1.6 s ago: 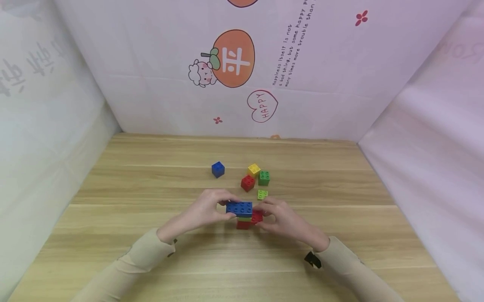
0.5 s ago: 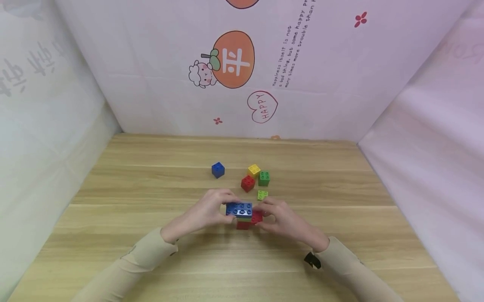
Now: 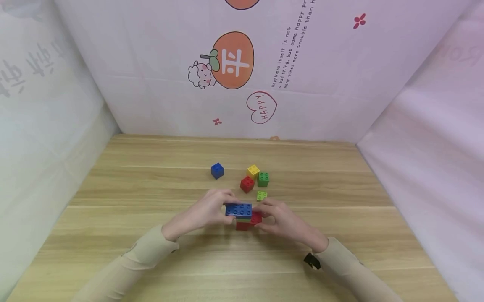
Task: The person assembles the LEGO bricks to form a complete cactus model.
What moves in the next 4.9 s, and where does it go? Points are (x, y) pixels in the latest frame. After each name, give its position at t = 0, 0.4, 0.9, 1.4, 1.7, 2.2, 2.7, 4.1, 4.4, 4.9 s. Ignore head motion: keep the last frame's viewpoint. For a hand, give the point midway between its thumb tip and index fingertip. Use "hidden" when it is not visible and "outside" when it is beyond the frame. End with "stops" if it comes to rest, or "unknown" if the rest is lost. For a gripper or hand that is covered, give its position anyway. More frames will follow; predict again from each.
left hand: (243, 212) (245, 213) (245, 213) (245, 214) (245, 213) (243, 211) (244, 211) (222, 174) (220, 171) (219, 169)

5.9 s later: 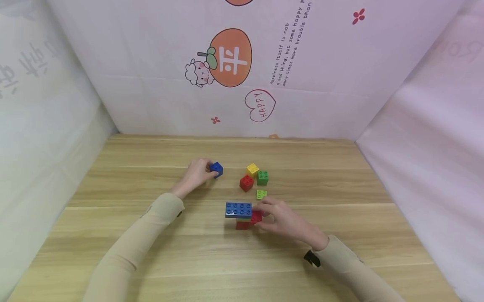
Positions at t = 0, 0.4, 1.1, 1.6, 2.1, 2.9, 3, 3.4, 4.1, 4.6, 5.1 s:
blue square LEGO brick: (216, 169) (217, 170) (215, 179) (214, 183) (213, 188) (219, 194) (220, 195) stops
left hand: (221, 169) (221, 169) (218, 178) (216, 182) (216, 187) (223, 193) (223, 194) (223, 195) (225, 196) stops
right hand: (258, 219) (259, 219) (258, 218) (257, 215) (256, 212) (255, 211) (255, 211) (255, 211) (249, 204) stops

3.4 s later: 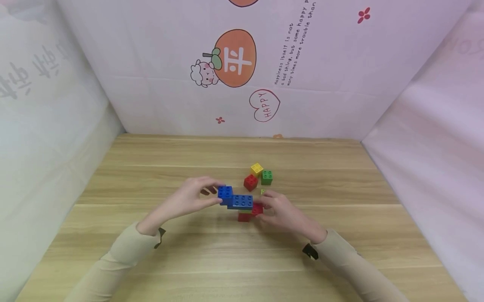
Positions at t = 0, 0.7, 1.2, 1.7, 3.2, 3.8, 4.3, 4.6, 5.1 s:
left hand: (228, 194) (230, 194) (230, 196) (233, 194) (234, 196) (233, 198) (237, 203) (240, 204) (241, 204)
right hand: (259, 210) (253, 203) (252, 203) (252, 203) (252, 203) (253, 204) (253, 204) (253, 203) (264, 196)

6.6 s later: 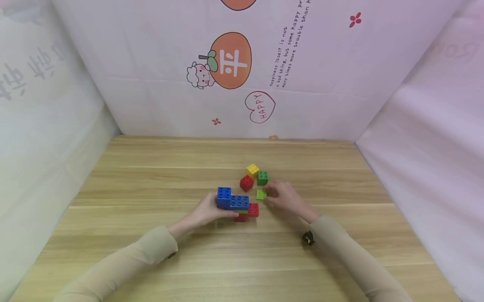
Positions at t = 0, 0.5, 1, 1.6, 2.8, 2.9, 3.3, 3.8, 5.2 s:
right hand: (268, 195) (268, 197) (268, 199) (267, 199) (268, 200) (268, 200) (268, 200) (268, 200) (260, 204)

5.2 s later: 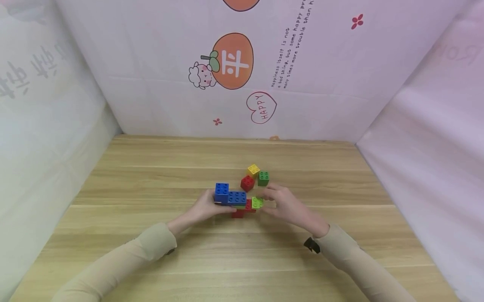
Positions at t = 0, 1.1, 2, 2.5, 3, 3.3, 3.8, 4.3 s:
right hand: (261, 204) (258, 204) (261, 204) (260, 204) (261, 204) (260, 204) (263, 197) (270, 184)

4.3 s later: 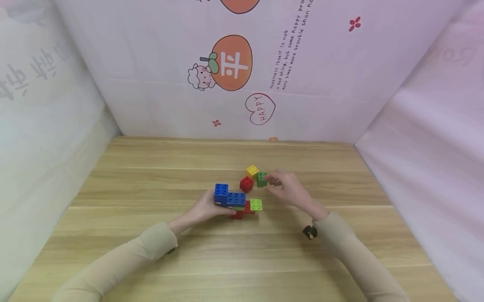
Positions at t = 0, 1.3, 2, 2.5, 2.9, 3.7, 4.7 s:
dark green LEGO brick: (262, 179) (262, 179) (262, 182) (265, 185) (265, 187) (264, 190) (264, 196)
right hand: (269, 185) (271, 179) (271, 182) (272, 185) (273, 187) (272, 190) (272, 196)

